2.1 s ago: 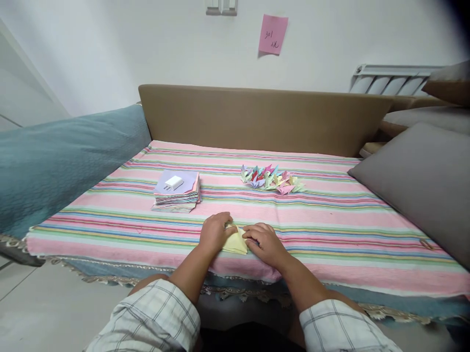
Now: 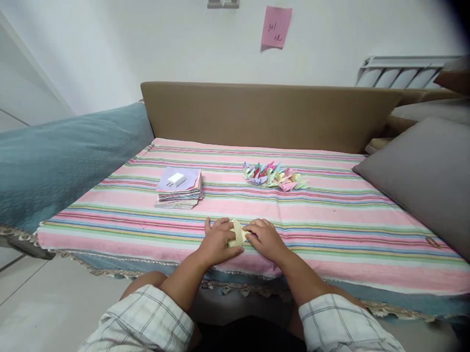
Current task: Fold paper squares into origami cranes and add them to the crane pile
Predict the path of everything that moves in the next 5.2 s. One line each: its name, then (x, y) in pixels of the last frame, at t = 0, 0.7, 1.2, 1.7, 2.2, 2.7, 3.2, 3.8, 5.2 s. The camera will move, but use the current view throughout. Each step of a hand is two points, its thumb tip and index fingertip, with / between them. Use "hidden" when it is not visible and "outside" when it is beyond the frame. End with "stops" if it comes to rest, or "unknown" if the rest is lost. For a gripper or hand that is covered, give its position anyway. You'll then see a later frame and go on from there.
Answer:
yellow origami paper: (238, 234) (240, 230) (243, 228) (250, 228) (247, 230) (241, 233) (242, 233) (242, 233) (241, 227)
left hand: (242, 253)/(238, 248) (244, 248)/(244, 244) (247, 245)/(248, 231) (252, 241)/(251, 235) (250, 243)/(245, 239) (240, 239)/(237, 240) (241, 238)/(237, 239) (241, 238)/(237, 238) (243, 250)/(249, 244)
right hand: (247, 235)/(242, 230) (247, 235)/(244, 230) (249, 235)/(247, 232) (267, 227)/(256, 220) (251, 242)/(249, 239) (246, 236)/(251, 239) (246, 241)/(248, 241) (246, 236)/(250, 240) (246, 234)/(251, 239)

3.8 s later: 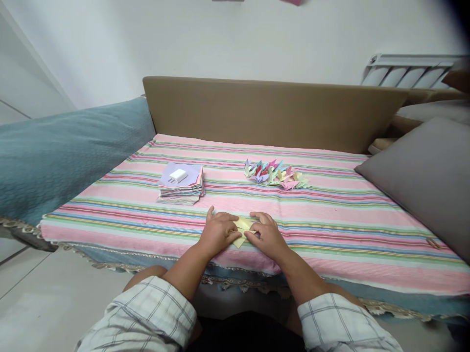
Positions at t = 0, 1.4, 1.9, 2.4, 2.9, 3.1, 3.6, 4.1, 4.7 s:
left hand: (241, 235)/(237, 234) (243, 247)/(249, 241) (246, 264)/(250, 242) (247, 236)/(244, 234) (248, 236)/(243, 236) (246, 231)/(240, 234) (237, 230)/(235, 231) (231, 234)/(232, 231) (232, 230)/(229, 234)
right hand: (247, 232)/(250, 237) (246, 231)/(251, 236) (252, 234)/(251, 231) (255, 236)/(252, 235) (260, 234)/(258, 236) (259, 231)/(259, 236) (255, 231)/(258, 234) (246, 237)/(246, 235) (243, 232)/(248, 237)

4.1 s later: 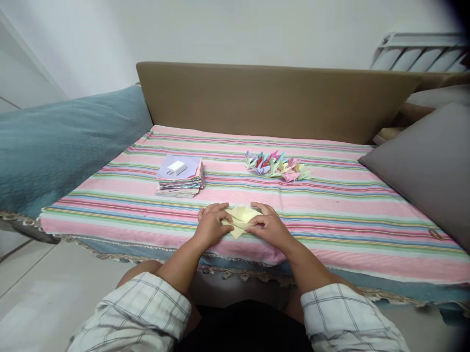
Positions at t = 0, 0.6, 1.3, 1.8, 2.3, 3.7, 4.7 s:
left hand: (231, 226)/(232, 223) (232, 222)/(229, 225) (242, 251)/(245, 232) (242, 257)/(243, 230) (234, 251)/(234, 226) (241, 252)/(246, 231) (242, 252)/(244, 229)

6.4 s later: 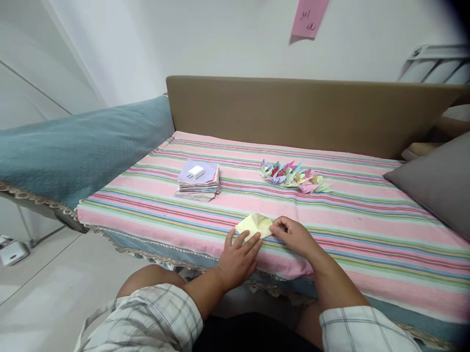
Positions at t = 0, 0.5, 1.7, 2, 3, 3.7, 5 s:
left hand: (258, 260)/(264, 242) (258, 260)/(265, 241) (255, 254)/(261, 234) (255, 249)/(256, 223) (247, 228)/(253, 212) (248, 230)/(256, 209) (252, 225)/(249, 209)
right hand: (271, 227)/(273, 231) (270, 232)/(274, 239) (268, 224)/(267, 224) (262, 229)/(261, 229) (260, 230)/(253, 224) (260, 231)/(253, 223) (262, 230)/(255, 226)

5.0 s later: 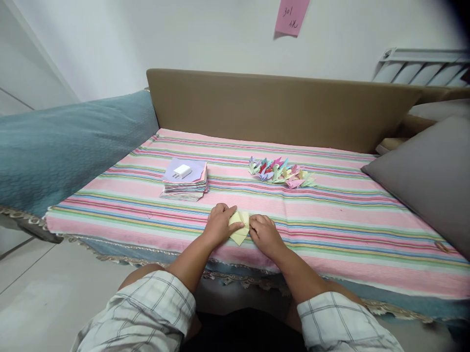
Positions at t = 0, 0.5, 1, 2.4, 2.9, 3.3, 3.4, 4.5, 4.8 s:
yellow origami paper: (239, 227) (241, 229) (245, 227) (250, 224) (250, 227) (250, 227) (250, 228) (246, 228) (245, 229)
left hand: (241, 224)/(237, 207) (240, 218)/(237, 215) (242, 219)/(242, 217) (247, 229)/(248, 212) (247, 228)/(251, 216) (248, 229)/(251, 217) (248, 228)/(250, 219) (244, 230)/(248, 223) (244, 230)/(247, 223)
right hand: (251, 228)/(244, 224) (251, 229)/(245, 227) (252, 228)/(249, 225) (263, 216)/(259, 211) (259, 219)/(256, 217) (256, 220)/(256, 220) (257, 220)/(256, 221) (255, 227)/(256, 228) (254, 227)/(246, 218)

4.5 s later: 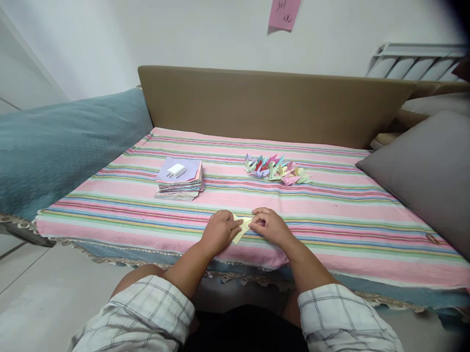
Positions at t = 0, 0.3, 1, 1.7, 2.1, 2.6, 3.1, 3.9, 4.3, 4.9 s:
left hand: (240, 229)/(244, 221) (240, 229)/(243, 222) (239, 230)/(240, 221) (235, 229)/(237, 222) (232, 229)/(235, 224) (225, 229)/(226, 224) (224, 228)/(225, 227) (248, 254)/(249, 228) (245, 258)/(249, 229) (244, 257)/(249, 230)
right hand: (251, 225)/(252, 226) (250, 225)/(241, 217) (249, 225)/(240, 218) (248, 225)/(239, 218) (250, 227)/(237, 219) (249, 226)/(238, 219) (249, 226)/(239, 219) (249, 225)/(241, 218) (256, 221)/(253, 220) (257, 223)/(251, 219)

